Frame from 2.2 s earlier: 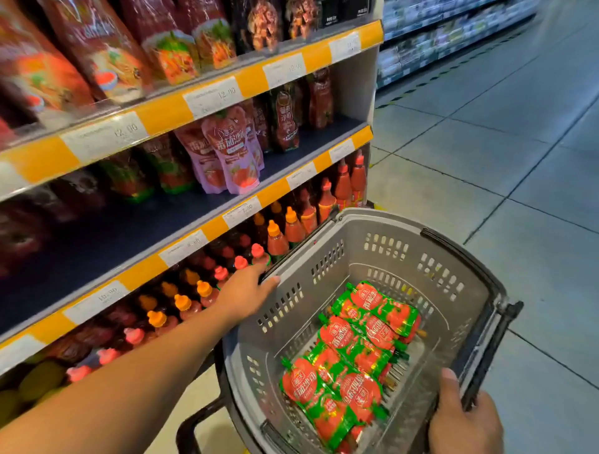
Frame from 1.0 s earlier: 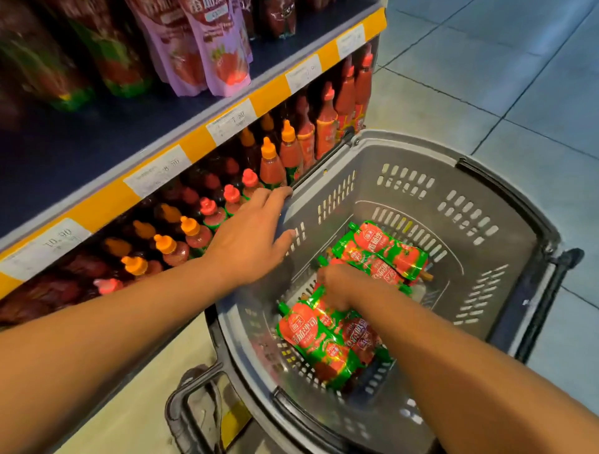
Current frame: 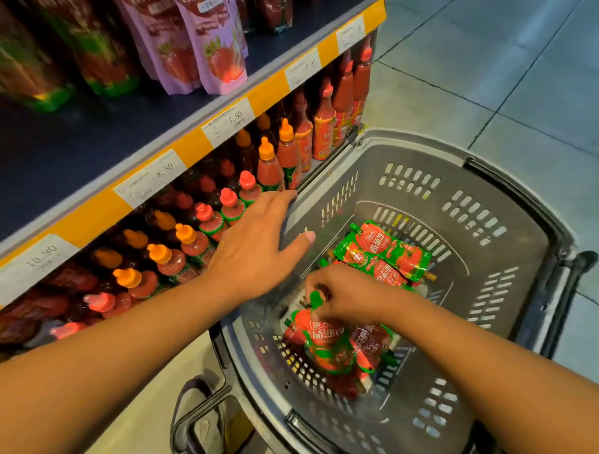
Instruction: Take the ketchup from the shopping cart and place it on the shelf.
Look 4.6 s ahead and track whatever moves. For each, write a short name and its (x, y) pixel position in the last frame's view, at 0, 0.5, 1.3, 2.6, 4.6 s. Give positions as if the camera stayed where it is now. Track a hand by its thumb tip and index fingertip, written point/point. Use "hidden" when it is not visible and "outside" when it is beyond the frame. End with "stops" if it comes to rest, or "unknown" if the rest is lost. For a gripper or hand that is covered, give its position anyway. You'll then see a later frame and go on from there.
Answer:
green and red ketchup pouch: (325, 337) (319, 207) hidden hidden (84, 46)
left hand: (314, 232)/(297, 193) (323, 258)/(324, 212) unknown
right hand: (315, 318)/(322, 304) (329, 176)/(340, 151) unknown

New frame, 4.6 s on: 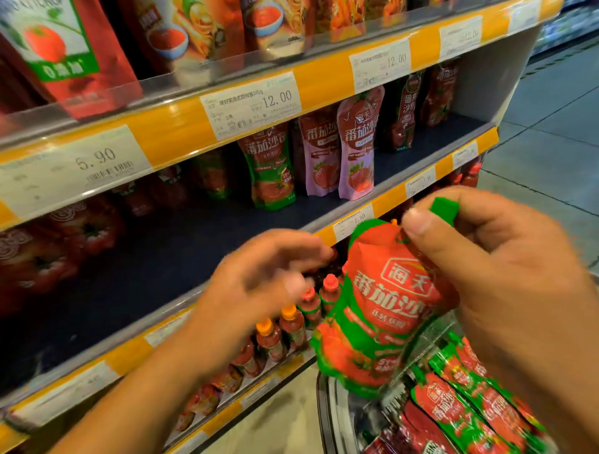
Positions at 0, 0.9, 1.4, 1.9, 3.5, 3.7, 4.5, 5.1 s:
green and red ketchup pouch: hidden (314, 291) (300, 293) hidden (214, 183) stops
green and red ketchup pouch: (454, 417) (454, 417) (451, 417) hidden hidden hidden (289, 271) (265, 185)

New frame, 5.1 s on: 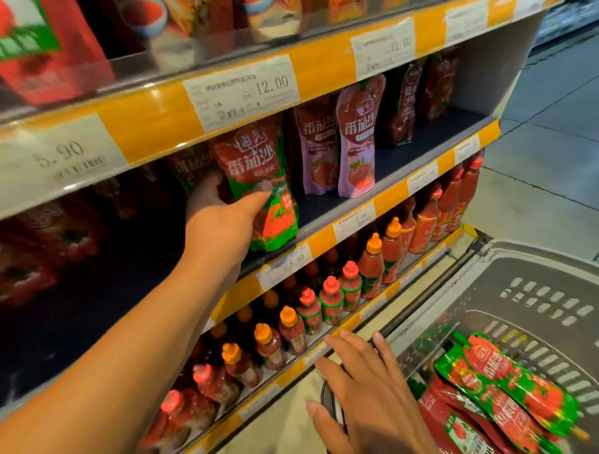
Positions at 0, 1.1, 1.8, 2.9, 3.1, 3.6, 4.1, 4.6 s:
green and red ketchup pouch: (260, 183) (278, 169) stops
green and red ketchup pouch: (489, 398) (489, 398) (489, 398) (489, 398) (485, 388) (510, 391) (535, 361) (505, 331)
left hand: (270, 183)/(251, 167) (287, 198)/(253, 174) (401, 291)/(397, 268) (470, 334)/(428, 293) (471, 334)/(428, 299) (470, 337)/(437, 284) (501, 382)/(506, 335) (480, 355)/(482, 329)
right hand: (308, 412)/(317, 377) (301, 422)/(314, 381) (367, 402)/(363, 374) (523, 435)/(531, 431) (508, 419)/(517, 417) (516, 383)/(530, 387) (550, 316)/(580, 320) (530, 374)/(527, 380)

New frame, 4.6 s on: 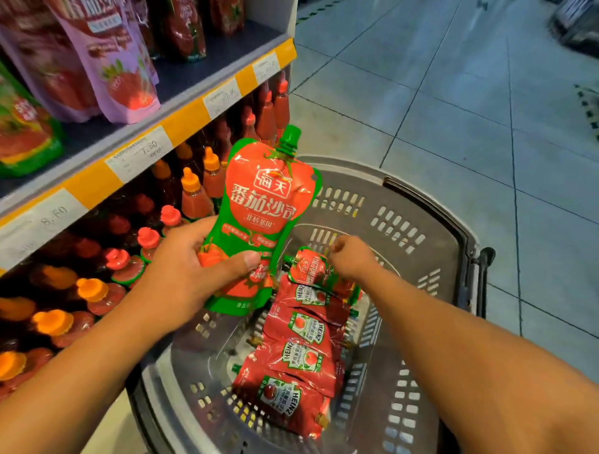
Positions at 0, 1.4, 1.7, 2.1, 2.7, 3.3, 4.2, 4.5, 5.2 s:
green and red ketchup pouch: (257, 225) (207, 207) (6, 200) outside outside outside outside stops
green and red ketchup pouch: (323, 274) (309, 234) (207, 202) (37, 249) (34, 279) (31, 283) outside outside outside
left hand: (260, 256)/(261, 232) (230, 233)/(229, 213) (64, 202)/(83, 201) outside outside outside outside outside outside
right hand: (335, 260)/(333, 266) (302, 246)/(301, 237) (236, 226)/(239, 202) (69, 269)/(34, 252) (3, 305)/(54, 266) (11, 319)/(53, 273) (17, 303)/outside outside (69, 254)/(0, 178)

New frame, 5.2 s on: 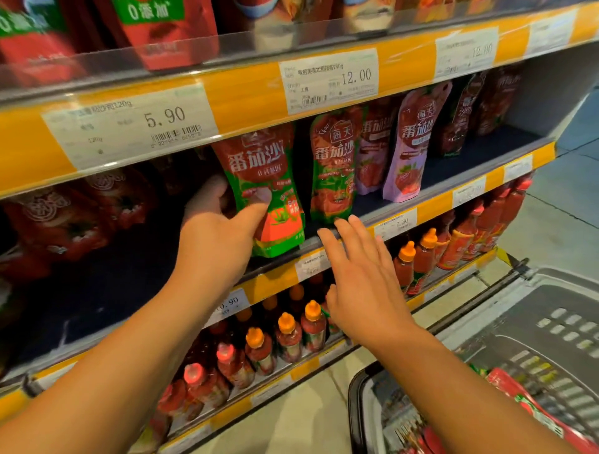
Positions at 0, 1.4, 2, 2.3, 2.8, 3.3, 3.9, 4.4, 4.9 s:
green and red ketchup pouch: (265, 190) (282, 182) (284, 187) stops
grey plastic shopping basket cart: (501, 384) (501, 384) (501, 384) (501, 384) outside outside outside outside outside
left hand: (263, 189)/(257, 172) (290, 219)/(272, 201) (421, 363)/(411, 315) (431, 366)/(405, 350) (403, 394)/(391, 345) (327, 451)/(312, 411) outside/(275, 428) outside/(257, 443) outside/(256, 448)
right hand: (333, 286)/(325, 226) (337, 290)/(326, 226) (454, 354)/(473, 288) (478, 432)/(494, 377) outside/(477, 428) outside outside outside outside

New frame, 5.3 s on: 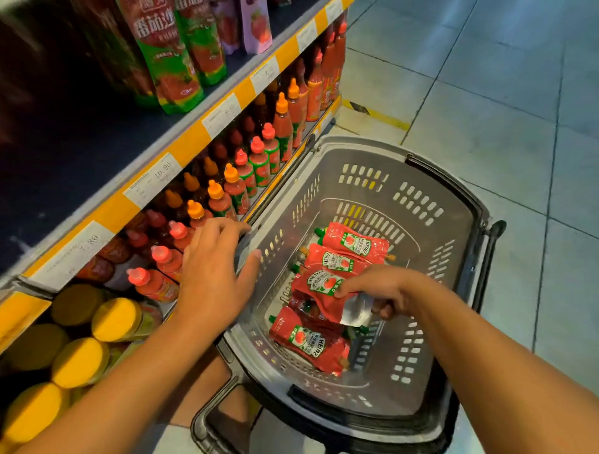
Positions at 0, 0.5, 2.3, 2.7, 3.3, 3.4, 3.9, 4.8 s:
red Heinz ketchup pouch: (332, 288) (394, 229) hidden hidden (194, 157) (195, 160) (192, 162) (187, 163)
red Heinz ketchup pouch: (308, 341) (316, 348) hidden hidden (39, 101) (47, 86) (37, 56) (52, 50)
left hand: (255, 250)/(247, 231) (324, 333)/(320, 332) unknown
right hand: (333, 297)/(350, 301) (411, 251)/(423, 262) unknown

